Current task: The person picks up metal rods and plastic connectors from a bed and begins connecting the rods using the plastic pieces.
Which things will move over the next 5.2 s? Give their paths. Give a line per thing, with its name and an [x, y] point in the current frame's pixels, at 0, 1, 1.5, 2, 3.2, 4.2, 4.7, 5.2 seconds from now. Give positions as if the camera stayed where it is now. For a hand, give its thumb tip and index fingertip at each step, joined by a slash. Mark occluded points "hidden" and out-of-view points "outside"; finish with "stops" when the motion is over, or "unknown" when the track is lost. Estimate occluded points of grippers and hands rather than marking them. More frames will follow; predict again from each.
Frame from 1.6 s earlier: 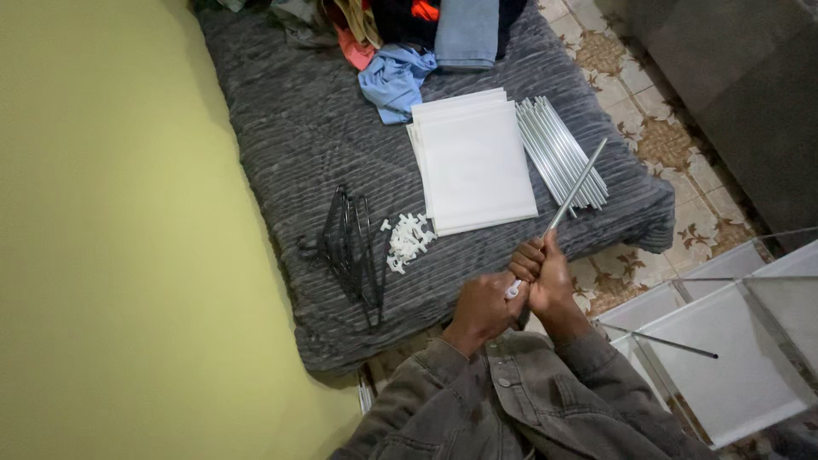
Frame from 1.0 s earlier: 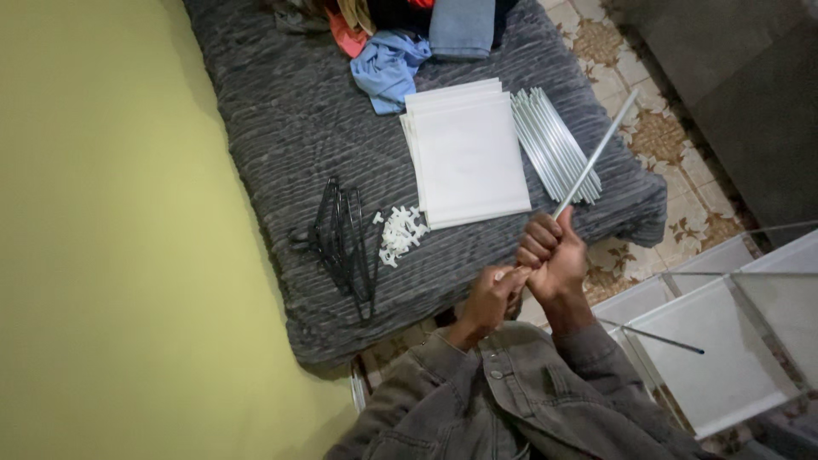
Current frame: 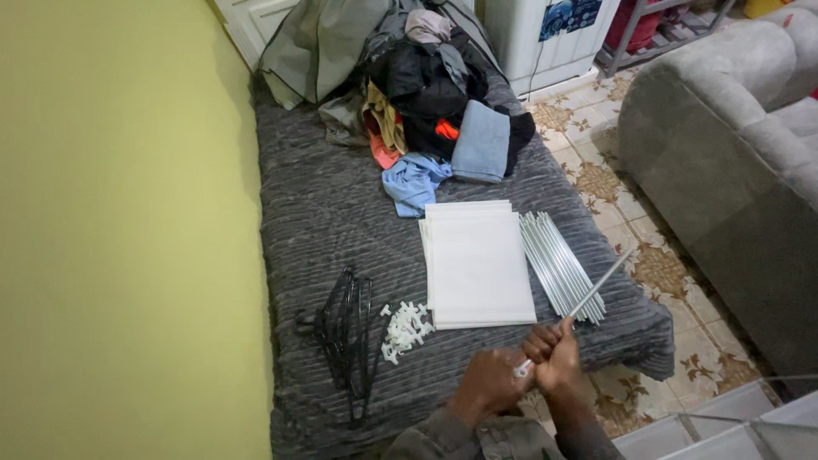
silver metal rod: [582, 304] [554, 317] [561, 317] [605, 310] [441, 337] [444, 324] [541, 305] [559, 295]
white plastic connector: [523, 369] [505, 368] [522, 377] [497, 379] hidden hidden hidden hidden
left hand: [534, 371]/[523, 369] [523, 367]/[509, 385] [528, 376]/[515, 385] [517, 374]/[512, 391] [407, 331]/[393, 335] [455, 330]/[460, 330] [510, 324]/[503, 320] [581, 318]/[569, 319]
right hand: [574, 319]/[558, 340] [550, 322]/[540, 336] [550, 331]/[544, 346] [601, 321]/[596, 339] [465, 361]/[455, 368] [520, 370]/[515, 372] [580, 376]/[574, 371] [585, 340]/[579, 340]

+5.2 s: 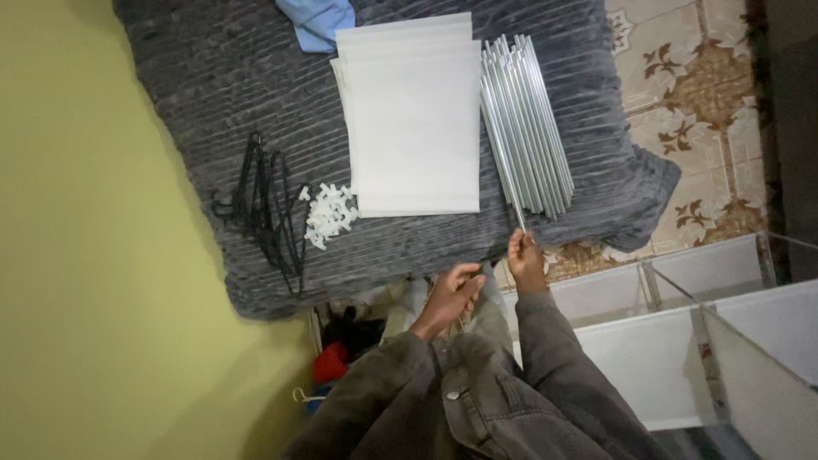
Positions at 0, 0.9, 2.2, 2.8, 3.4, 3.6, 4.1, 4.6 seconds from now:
silver metal rod: [510, 179] [516, 159] hidden hidden hidden hidden hidden hidden
silver metal rod: [555, 391] [555, 391] [555, 391] [555, 391] [453, 443] [449, 444] [464, 450] [481, 458]
left hand: [477, 281]/[475, 264] [476, 281]/[482, 275] [373, 443]/[381, 437] [400, 458]/[397, 459] [440, 393]/[432, 397] [434, 378]/[426, 384] [451, 359]/[439, 366] [449, 356]/[441, 343]
right hand: [532, 231]/[525, 231] [540, 226]/[531, 230] [418, 442]/[413, 438] [417, 457]/[415, 452] [433, 430]/[431, 419] [429, 421]/[431, 415] [439, 419]/[437, 413] [445, 433]/[447, 413]

